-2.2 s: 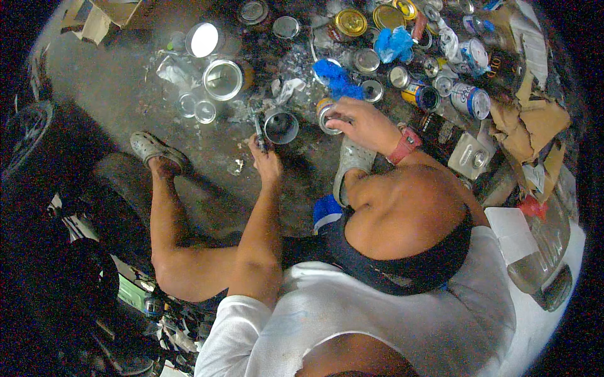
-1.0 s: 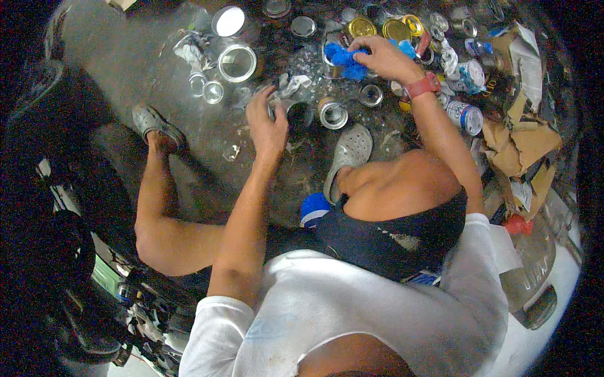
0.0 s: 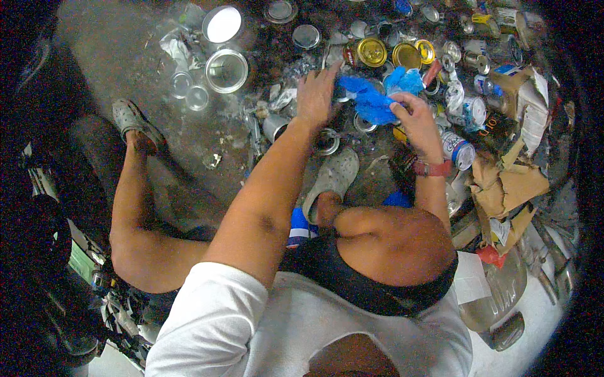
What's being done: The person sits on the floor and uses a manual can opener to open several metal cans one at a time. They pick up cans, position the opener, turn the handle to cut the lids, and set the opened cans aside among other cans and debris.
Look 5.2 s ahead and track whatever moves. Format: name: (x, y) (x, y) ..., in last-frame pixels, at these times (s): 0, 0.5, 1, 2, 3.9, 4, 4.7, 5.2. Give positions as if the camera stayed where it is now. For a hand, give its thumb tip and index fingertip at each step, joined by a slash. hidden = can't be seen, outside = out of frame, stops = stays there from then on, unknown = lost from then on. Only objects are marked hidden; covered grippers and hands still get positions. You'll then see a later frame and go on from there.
blue mesh strainer cloth: (368, 100) (409, 88) (350, 43) (259, 22) (307, 47) (308, 46) (305, 52) (306, 53)
left hand: (331, 98)/(335, 62) (328, 83)/(325, 55) (323, 23)/(323, 18) (216, 25)/(260, 17) (262, 68)/(264, 31) (259, 67)/(258, 31) (269, 75)/(280, 22) (256, 75)/(284, 19)
right hand: (391, 105)/(391, 101) (435, 88)/(428, 78) (390, 19)/(368, 8) (275, 66)/(314, 37) (366, 46)/(357, 7) (367, 46)/(364, 10) (394, 8)/outside (388, 28)/outside

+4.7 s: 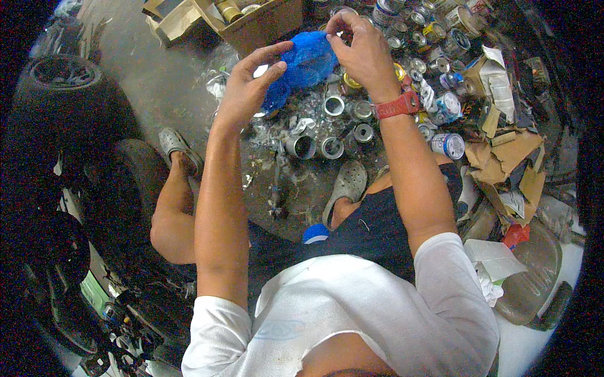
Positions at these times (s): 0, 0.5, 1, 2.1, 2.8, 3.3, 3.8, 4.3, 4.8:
blue mesh strainer cloth: (302, 64) (303, 64) (299, 70) (295, 100) (295, 155) (299, 153) (294, 152) (298, 154) (300, 154)
left hand: (287, 67)/(289, 48) (281, 70)/(290, 47) (272, 79)/(281, 47) (270, 112)/(279, 84) (286, 150)/(293, 141) (290, 145)/(303, 138) (284, 144)/(303, 133) (283, 151)/(303, 136) (290, 148)/(304, 141)
right hand: (331, 33)/(335, 28) (331, 41)/(319, 30) (332, 57)/(314, 45) (320, 97)/(298, 73) (300, 158)/(307, 149) (292, 161)/(313, 151) (300, 168)/(313, 159) (304, 171)/(308, 158) (301, 164)/(313, 152)

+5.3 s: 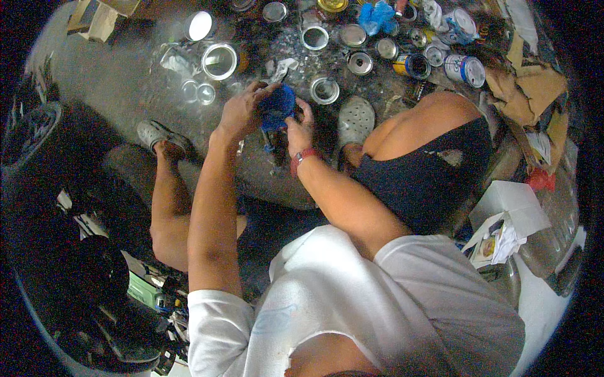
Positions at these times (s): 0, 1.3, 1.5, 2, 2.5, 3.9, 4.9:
blue mesh strainer cloth: (277, 107) (267, 101) (269, 100) (271, 99) (270, 98) (274, 95) (278, 93)
paint spray gun with metal cup: (273, 133) (249, 144) (250, 146) (253, 146) (253, 142) hidden hidden
small open yellow paint can: (324, 90) (321, 90) (314, 95) (316, 94) (315, 94) (287, 88) (295, 89)
left hand: (261, 107)/(278, 84) (260, 112)/(256, 83) (260, 106)/(258, 82) (268, 112)/(260, 79) (267, 112)/(259, 80) (267, 99)/(263, 79) (268, 85)/(270, 77)
right hand: (285, 118)/(297, 98) (327, 76)/(345, 69) (323, 86)/(329, 78) (327, 85)/(335, 80) (329, 83)/(335, 79) (301, 100)/(279, 63) (303, 84)/(276, 63)

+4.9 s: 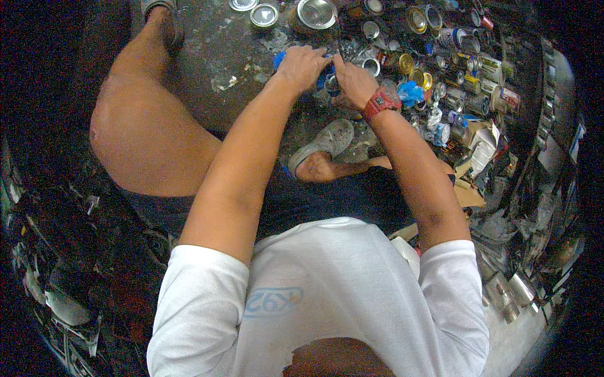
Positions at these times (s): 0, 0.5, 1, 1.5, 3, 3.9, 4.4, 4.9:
blue mesh strainer cloth: (319, 75) (320, 76) (280, 61) (317, 79) (319, 79) (276, 60) (321, 78) (310, 75)
small open yellow paint can: (336, 86) (335, 86) (339, 89) (341, 91) (350, 100) (353, 101) (348, 92) (351, 89)
left hand: (322, 64)/(325, 60) (319, 65)/(324, 60) (318, 65)/(322, 60) (320, 62)/(320, 60) (318, 61)/(320, 59) (321, 62)/(316, 61) (318, 70)/(327, 59) (302, 83)/(326, 59)
right hand: (337, 87)/(339, 57) (334, 90)/(337, 53) (336, 67)/(337, 55) (333, 63)/(338, 57) (335, 67)/(337, 54) (339, 74)/(337, 54) (342, 92)/(352, 59) (340, 93)/(370, 86)

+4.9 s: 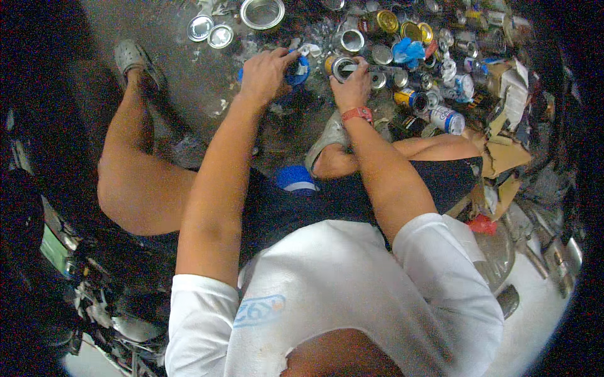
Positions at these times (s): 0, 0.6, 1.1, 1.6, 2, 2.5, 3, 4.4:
blue mesh strainer cloth: (295, 71) (288, 74) (283, 81) (284, 76) (292, 39) (319, 27) stops
paint spray gun with metal cup: (278, 96) (277, 97) (278, 109) (260, 93) (280, 78) (268, 79) (167, 43) (255, 81)
left hand: (283, 83)/(295, 52) (283, 83)/(293, 51) (293, 88)/(297, 50) (257, 88)/(240, 71) (270, 90)/(253, 69) (256, 92)/(254, 80) (176, 63)/(191, 65) (256, 87)/(261, 93)
right hand: (331, 78)/(358, 59) (294, 86)/(300, 77) (298, 82)/(303, 78) (299, 86)/(304, 79) (312, 27)/(318, 22) outside (513, 126)/(497, 96) (437, 85)/(445, 76)

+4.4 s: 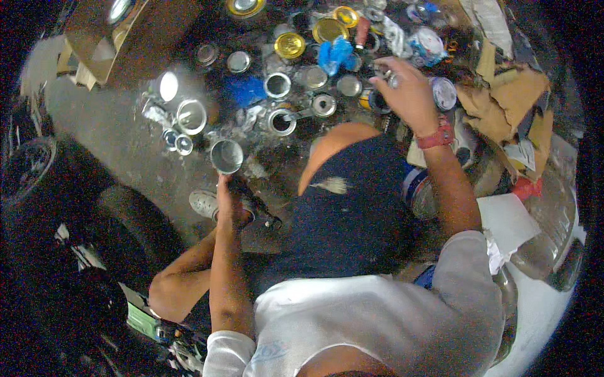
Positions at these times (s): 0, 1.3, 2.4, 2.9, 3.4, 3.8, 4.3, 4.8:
paint spray gun with metal cup: (227, 163) (236, 150) (248, 135) (256, 132) (257, 132) (242, 154) (241, 161) (245, 161)
shiny round spray gun cup lid: (168, 86) (168, 86) (168, 86) (170, 87) (182, 84) (227, 153) (233, 160) (242, 159)
left hand: (227, 172)/(235, 172) (236, 166)/(232, 154) (253, 149)/(229, 145) (260, 147)/(232, 143) (257, 151)/(237, 145) (244, 166)/(237, 154) (243, 176)/(233, 161) (247, 172)/(230, 158)
right hand: (375, 79)/(381, 60) (399, 56)/(409, 45) (386, 75)/(395, 63) (177, 88)/(166, 79) (178, 113)/(173, 78) (228, 172)/(227, 141) (236, 177)/(226, 149) (249, 172)/(234, 145)

